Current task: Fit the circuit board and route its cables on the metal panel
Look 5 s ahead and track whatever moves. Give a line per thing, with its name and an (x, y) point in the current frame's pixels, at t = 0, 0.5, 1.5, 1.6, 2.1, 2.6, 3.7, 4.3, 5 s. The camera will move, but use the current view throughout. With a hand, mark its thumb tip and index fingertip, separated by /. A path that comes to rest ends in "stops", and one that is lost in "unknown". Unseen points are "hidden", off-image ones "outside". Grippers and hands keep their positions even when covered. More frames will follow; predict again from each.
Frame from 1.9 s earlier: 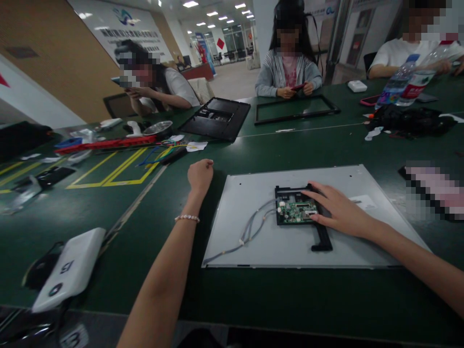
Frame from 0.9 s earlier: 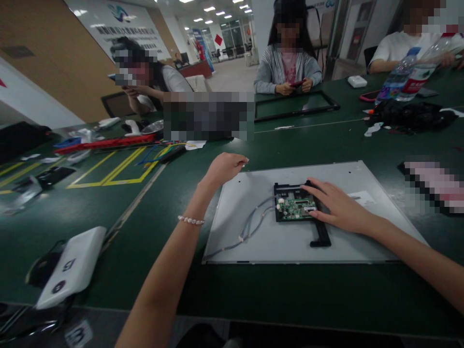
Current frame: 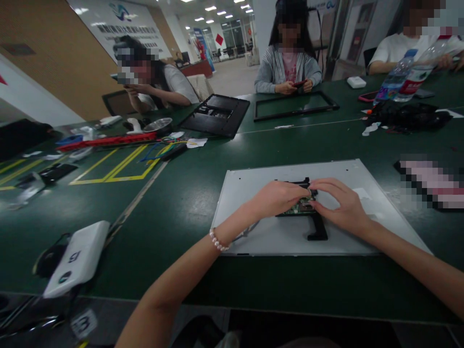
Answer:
left hand: (300, 196)/(309, 197) (303, 199)/(313, 198) (286, 185)/(283, 180) (304, 197)/(298, 189) (295, 193)/(296, 194) (277, 178)/(280, 179) (282, 184)/(283, 185) (281, 183)/(285, 183) (255, 171)/(259, 161)
right hand: (315, 201)/(309, 189) (318, 201)/(313, 200) (318, 199)/(311, 197) (317, 199)/(311, 198) (317, 199)/(310, 195) (309, 219)/(299, 212) (309, 231)/(294, 215) (304, 213)/(295, 212) (310, 213)/(297, 206)

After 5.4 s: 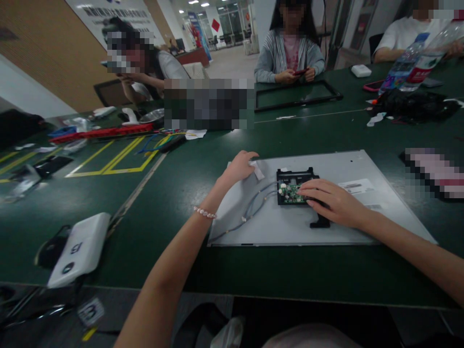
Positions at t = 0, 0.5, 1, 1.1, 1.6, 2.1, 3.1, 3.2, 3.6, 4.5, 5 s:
long white tape strip: (257, 171) (257, 172) (257, 176) (258, 180) (262, 199) (268, 204) stops
left hand: (251, 166)/(259, 157) (252, 166)/(261, 163) (247, 165)/(249, 166) (249, 170)/(251, 171) (252, 186)/(256, 185) (269, 205)/(259, 198) (275, 212)/(261, 199) stops
right hand: (311, 205)/(297, 197) (311, 205)/(298, 197) (310, 205)/(298, 198) (310, 205)/(298, 198) (311, 205)/(298, 199) (310, 205)/(298, 199) (311, 204)/(297, 198) (311, 204)/(298, 198) (312, 202)/(299, 196) (315, 197)/(303, 189) (341, 178)/(341, 164)

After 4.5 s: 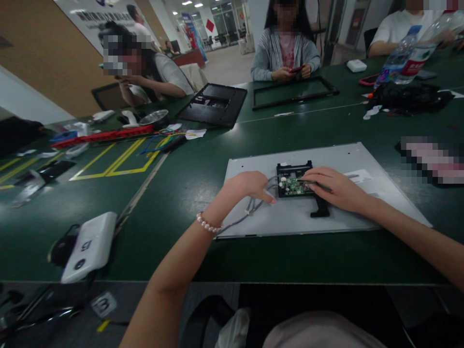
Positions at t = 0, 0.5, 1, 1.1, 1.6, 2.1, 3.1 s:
grey metal display panel: (310, 190) (310, 190) (310, 190) (310, 190) (310, 190) (310, 190) (274, 190)
green circuit board in black bracket with grey wires: (297, 181) (297, 181) (297, 181) (297, 181) (297, 181) (297, 181) (265, 183)
left hand: (276, 204)/(261, 193) (276, 203)/(262, 193) (270, 188)/(257, 189) (267, 176)/(256, 180) (258, 162)/(254, 170) (251, 162)/(246, 170) (268, 164)/(263, 161)
right hand: (313, 187)/(302, 180) (339, 169)/(338, 157) (338, 170)/(337, 157) (338, 170)/(337, 157) (339, 170)/(337, 157) (331, 178)/(326, 162) (319, 192)/(308, 174)

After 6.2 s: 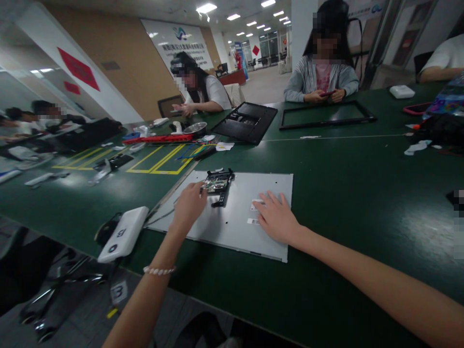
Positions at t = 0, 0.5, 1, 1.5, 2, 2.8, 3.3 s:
grey metal display panel: (227, 212) (227, 212) (227, 212) (227, 212) (227, 212) (261, 221) (274, 222)
long white tape strip: (195, 203) (196, 204) (208, 155) hidden hidden (225, 167) (225, 167)
left hand: (205, 191)/(206, 184) (193, 197)/(194, 194) (202, 157)/(201, 155) (218, 164)/(221, 163) (220, 165)/(223, 166) unknown
right hand: (259, 215)/(254, 204) (259, 214)/(254, 203) (259, 214)/(254, 203) (257, 215)/(253, 203) (257, 216)/(253, 203) (305, 234)/(294, 217) (356, 194)/(348, 181)

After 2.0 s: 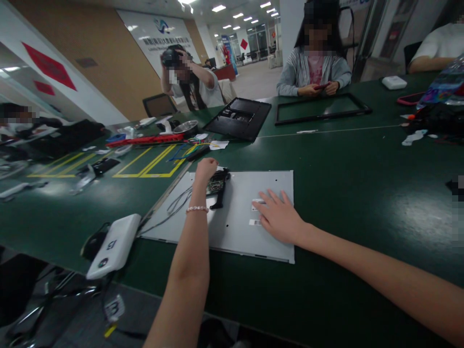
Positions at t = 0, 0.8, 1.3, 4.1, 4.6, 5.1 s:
grey metal display panel: (225, 211) (264, 222) (276, 220) (337, 221) stops
green circuit board in black bracket with grey wires: (216, 183) (216, 183) (216, 183) (300, 190) stops
right hand: (259, 216)/(253, 203) (311, 232)/(297, 214) (361, 187)/(351, 175) unknown

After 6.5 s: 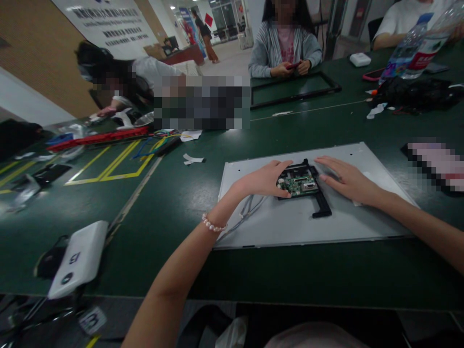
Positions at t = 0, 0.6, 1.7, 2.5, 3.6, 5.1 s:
short white tape piece: (188, 162) (188, 162) (188, 162) (188, 162) (188, 162) (247, 174)
left hand: (289, 196)/(293, 162) (292, 200)/(300, 168) (274, 190)/(277, 158) (205, 158)/(204, 154) (239, 159)/(243, 155) (252, 171)/(257, 169)
right hand: (322, 180)/(313, 161) (316, 198)/(307, 166) (316, 200)/(309, 167) (315, 200)/(307, 168) (315, 200)/(305, 171) (316, 199)/(304, 172)

